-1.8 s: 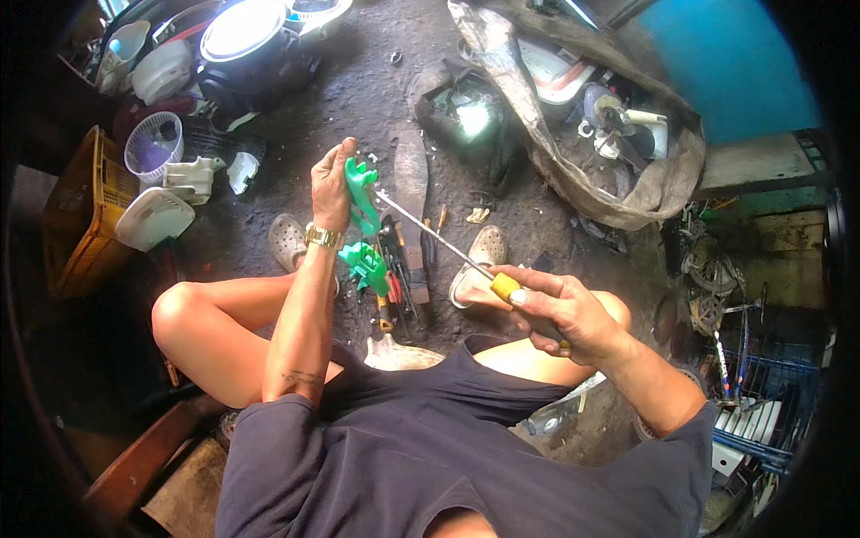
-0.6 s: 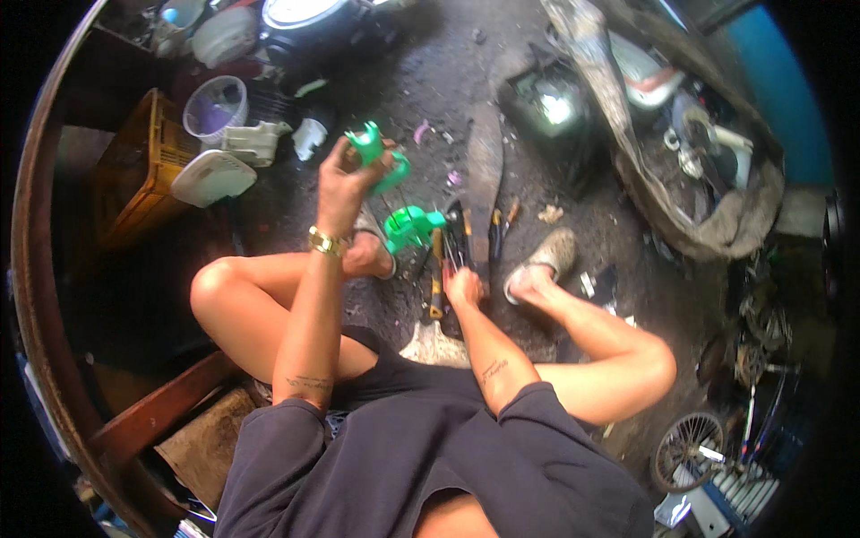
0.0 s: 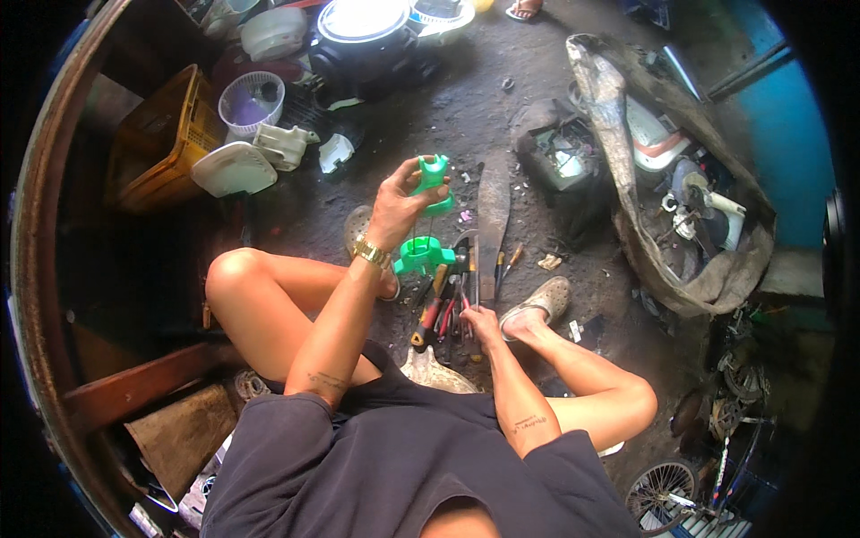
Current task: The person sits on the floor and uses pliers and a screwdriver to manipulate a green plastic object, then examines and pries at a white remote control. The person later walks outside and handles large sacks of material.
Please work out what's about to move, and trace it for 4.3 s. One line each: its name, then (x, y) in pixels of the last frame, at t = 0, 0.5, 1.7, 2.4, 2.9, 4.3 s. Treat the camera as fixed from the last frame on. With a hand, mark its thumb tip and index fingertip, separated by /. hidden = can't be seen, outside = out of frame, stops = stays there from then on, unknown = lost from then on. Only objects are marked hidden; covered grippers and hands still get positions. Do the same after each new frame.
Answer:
yellow and gray handled screwdriver: (470, 307) (515, 279) (506, 219) (507, 201) (490, 252) (503, 222)
red-handled pliers: (465, 303) (507, 277) (481, 216) (366, 135) (427, 241) (442, 233)
small green plastic loop handle: (434, 184) (455, 201) (476, 226) (468, 205) (472, 223) (473, 221)
green plastic mop head with metal rods: (423, 256) (424, 270) (438, 286) (425, 268) (436, 273) (440, 272)
left hand: (446, 190)/(439, 162) (460, 207)/(462, 169) (482, 187)/(492, 180) (369, 105)/(383, 104) (423, 272)/(438, 225) (422, 252)/(445, 206)
right hand: (462, 310)/(463, 312) (514, 286)/(498, 277) (466, 239)/(471, 227) (469, 198)/(487, 170) (471, 222)/(489, 191) (470, 219)/(488, 189)

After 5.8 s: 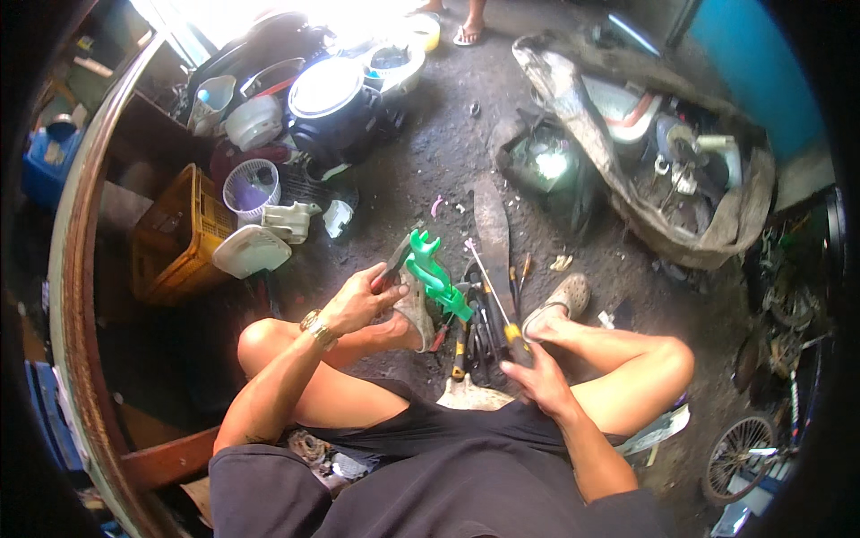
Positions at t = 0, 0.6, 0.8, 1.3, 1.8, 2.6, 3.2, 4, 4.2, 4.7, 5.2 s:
yellow and gray handled screwdriver: (504, 317) (534, 337) (538, 335) (538, 334) (546, 328) (542, 352) (544, 321) (561, 310) (557, 295) (534, 297) (542, 296)
red-handled pliers: (392, 269) (382, 281) (383, 281) (379, 284) (380, 288) (379, 294) (381, 285) (401, 277) (393, 278) (376, 276) (373, 277)
small green plastic loop handle: (425, 260) (415, 260) (416, 259) (416, 264) (418, 272) (421, 278) (422, 265) (434, 263) (427, 261) (417, 251) (412, 251)
green plastic mop head with metal rods: (450, 296) (472, 296) (473, 295) (469, 296) (462, 295) (461, 298) (464, 301) (433, 309) (436, 308) (458, 300) (468, 301)
left hand: (404, 287)/(396, 283) (397, 295)/(388, 301) (398, 296)/(388, 300) (396, 302)/(385, 304) (398, 307)/(389, 304) (384, 320)/(383, 312) (388, 314)/(384, 307) (396, 311)/(400, 302) (394, 308)/(397, 299) (385, 303)/(379, 297) (382, 303)/(376, 297)
right hand: (505, 364)/(513, 340) (568, 378)/(566, 343) (570, 376)/(569, 341) (579, 370)/(570, 339) (600, 339)/(582, 328) (583, 378)/(562, 358) (578, 357)/(564, 337) (610, 342)/(597, 318) (618, 323)/(610, 296) (609, 322)/(594, 309) (605, 320)/(615, 283)

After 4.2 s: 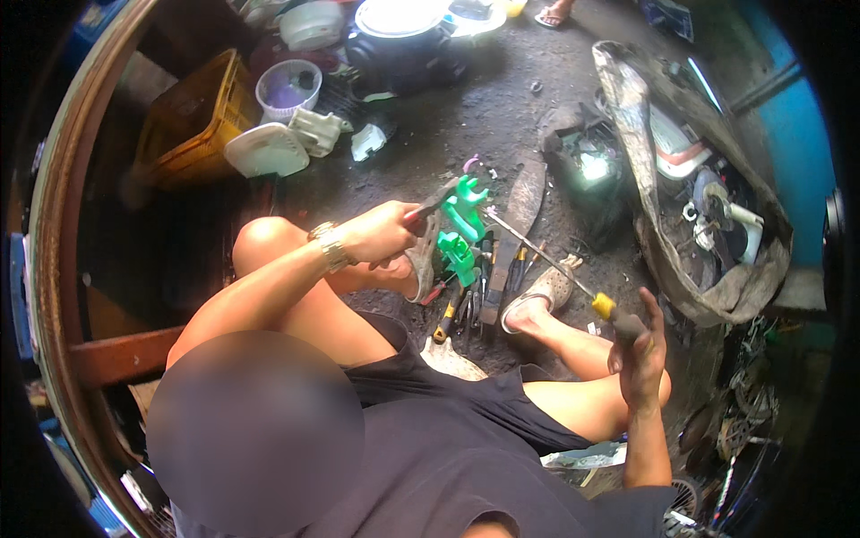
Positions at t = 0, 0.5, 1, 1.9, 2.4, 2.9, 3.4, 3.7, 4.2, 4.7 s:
yellow and gray handled screwdriver: (580, 286) (559, 280) (571, 282) (570, 273) (565, 284) (563, 280) (580, 270) (580, 277) (561, 292) (541, 335)
red-handled pliers: (423, 210) (408, 202) (406, 201) (401, 203) (400, 201) (420, 197) (435, 195) (434, 192) (432, 192) (430, 209)
small green plastic loop handle: (465, 206) (458, 192) (454, 189) (451, 190) (449, 188) (463, 193) (472, 195) (469, 191) (471, 192) (475, 206)
green plastic mop head with metal rods: (457, 256) (481, 256) (489, 260) (483, 258) (486, 258) (462, 258) (447, 258) (449, 256) (459, 255) (475, 258)
left hand: (414, 241)/(420, 233) (407, 233)/(404, 225) (405, 231)/(402, 224) (403, 233)/(399, 226) (404, 231)/(399, 224) (411, 235)/(409, 228) (422, 226)/(421, 223) (421, 229)/(421, 221) (422, 230)/(420, 222) (422, 238)/(427, 234)
right hand: (628, 335)/(627, 308) (619, 331)/(606, 314) (618, 328)/(636, 298) (625, 324)/(632, 299) (611, 339)/(613, 315) (623, 324)/(620, 302) (635, 326)/(628, 308) (641, 329)/(636, 303) (604, 344)/(600, 326) (585, 343)/(533, 339)

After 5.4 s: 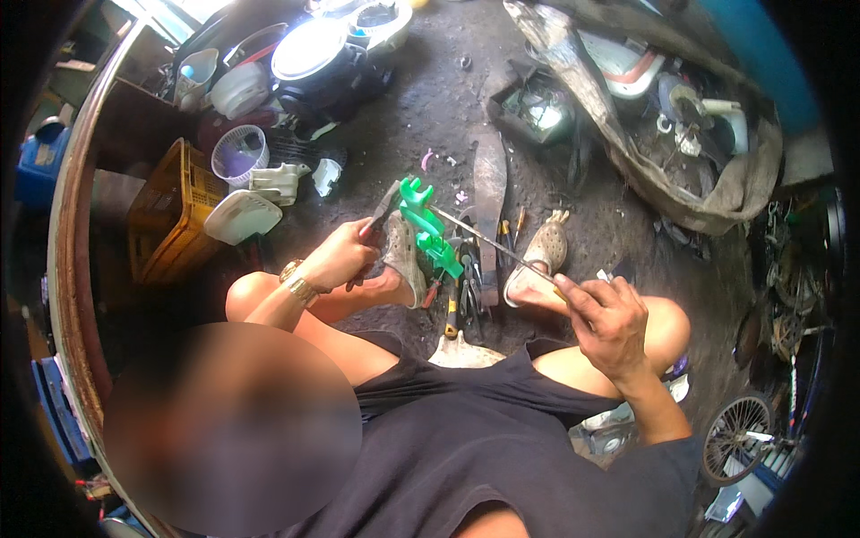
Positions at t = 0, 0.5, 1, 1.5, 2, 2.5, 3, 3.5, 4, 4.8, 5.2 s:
yellow and gray handled screwdriver: (540, 273) (556, 279) (563, 259) (565, 253) (556, 255) (559, 251) (496, 245) (498, 223) (507, 216) (472, 244) (556, 161)
red-handled pliers: (376, 221) (417, 214) (435, 202) (433, 205) (430, 209) (430, 214) (432, 216) (450, 225) (459, 226) (410, 262) (357, 182)
small green plastic loop handle: (418, 204) (429, 209) (440, 202) (442, 201) (442, 201) (441, 210) (448, 209) (453, 216) (473, 202) (544, 152) (534, 161)
green plastic mop head with metal rods: (439, 253) (416, 260) (413, 268) (417, 262) (419, 259) (422, 259) (429, 260) (427, 255) (404, 240) (459, 199) (456, 218)
left hand: (377, 257)/(376, 249) (391, 251)/(399, 247) (403, 244)/(410, 239) (406, 241)/(408, 237) (405, 243)/(406, 237) (409, 246)/(411, 235) (416, 248)/(420, 238) (426, 258)/(427, 248) (433, 258)/(435, 248) (402, 264)/(417, 238) (379, 192)/(376, 163)
right hand: (566, 319)/(561, 278) (583, 312)/(582, 291) (584, 290)/(593, 270) (583, 287)/(594, 257) (574, 276)/(577, 261) (565, 260)/(570, 240) (480, 237)/(489, 226) (471, 219)/(470, 231) (483, 210)/(480, 223) (458, 211)/(447, 207) (554, 141)/(549, 145)

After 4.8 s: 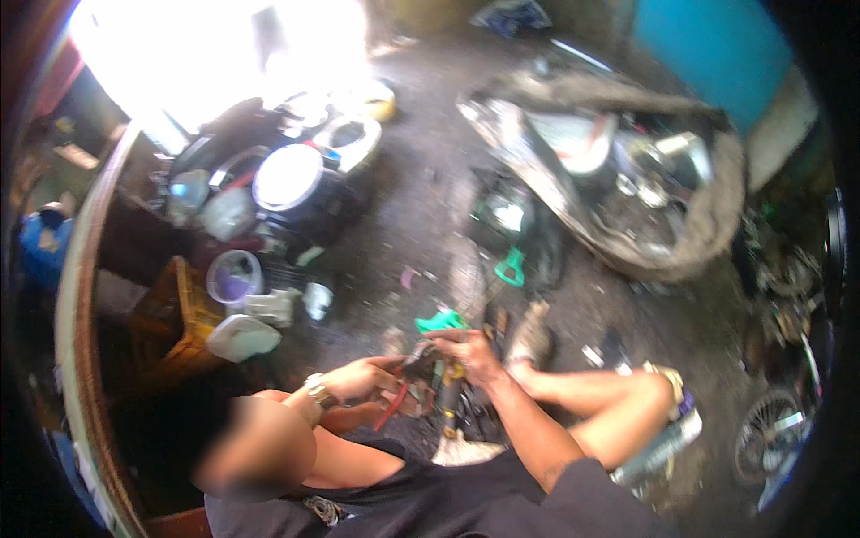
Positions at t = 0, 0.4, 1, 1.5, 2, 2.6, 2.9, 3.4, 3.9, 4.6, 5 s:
yellow and gray handled screwdriver: (457, 360) (530, 261) (527, 286) (520, 292) (491, 314) (556, 252) (447, 377) (458, 355) (506, 298) (475, 359) (462, 360)
red-handled pliers: (406, 377) (351, 302) (347, 316) stops
small green plastic loop handle: (511, 268) (510, 263) (516, 267) (495, 291) (443, 340) (393, 325) (357, 333) (210, 251) (246, 300) (302, 361) (302, 361)
green plastic mop head with metal rods: (441, 323) (444, 331) (461, 350) (469, 358) (437, 416) (419, 404) (393, 415) (422, 395) (445, 363) (379, 340) (410, 333)
left hand: (396, 386)/(408, 360) (371, 315)/(366, 287) (498, 280)/(498, 274) (496, 293)/(494, 284) (444, 333)/(444, 329) (385, 316)/(391, 315) (353, 334)/(352, 314) (325, 310)/(310, 304) (464, 368)/(419, 316) (347, 312)/(371, 306) (350, 318)/(368, 318)
right hand: (440, 335)/(431, 330) (526, 243)/(522, 246) (517, 275)/(518, 278) (510, 279)/(509, 276) (475, 316)/(477, 320) (522, 227)/(522, 244) (418, 352)/(413, 350) (446, 331)/(445, 334) (481, 261)/(471, 273) (437, 368)/(445, 337) (435, 357)/(448, 325)

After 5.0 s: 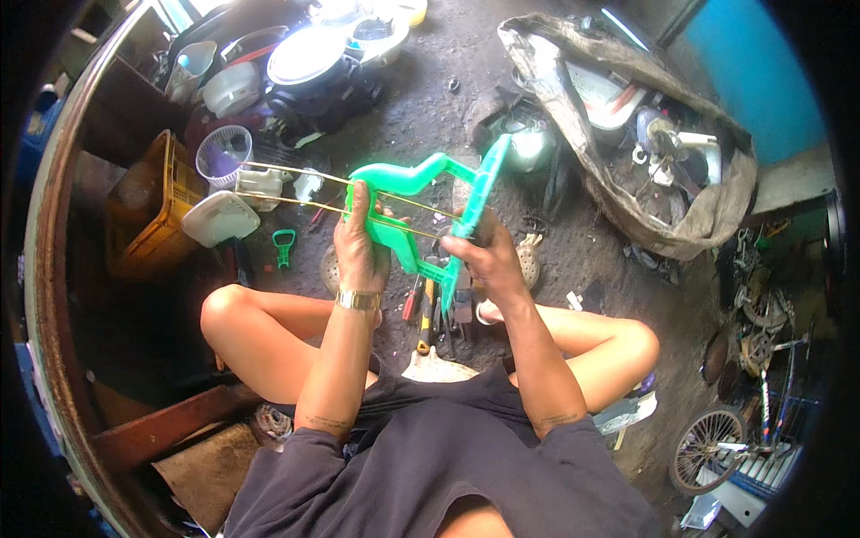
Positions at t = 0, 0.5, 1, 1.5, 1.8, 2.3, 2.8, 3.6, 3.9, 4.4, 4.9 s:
yellow and gray handled screwdriver: (470, 256) (510, 281) (509, 282) (518, 303) (504, 292) (465, 333) (489, 300) (536, 310) (541, 292) (514, 274) (525, 273)
green plastic mop head with metal rods: (419, 215) (438, 226) (434, 231) (447, 248) (443, 237) (425, 244) (451, 236) (449, 242) (454, 245) (438, 253) (442, 246)
left hand: (356, 186)/(374, 192) (365, 192)/(361, 184) (380, 197)/(372, 190) (418, 226)/(390, 205) (366, 190)/(394, 195) (364, 197)/(398, 193) (359, 206)/(402, 189) (393, 227)/(374, 180) (419, 223)/(398, 182) (396, 190)/(401, 193) (385, 190)/(398, 185)
right hand: (444, 245)/(461, 216) (462, 294)/(472, 229) (466, 286)/(474, 246) (466, 318)/(463, 264) (444, 301)/(475, 257) (421, 314)/(461, 274) (471, 281)/(484, 250) (488, 303)/(490, 249) (504, 290)/(488, 258) (502, 262)/(464, 280) (497, 266)/(469, 265)

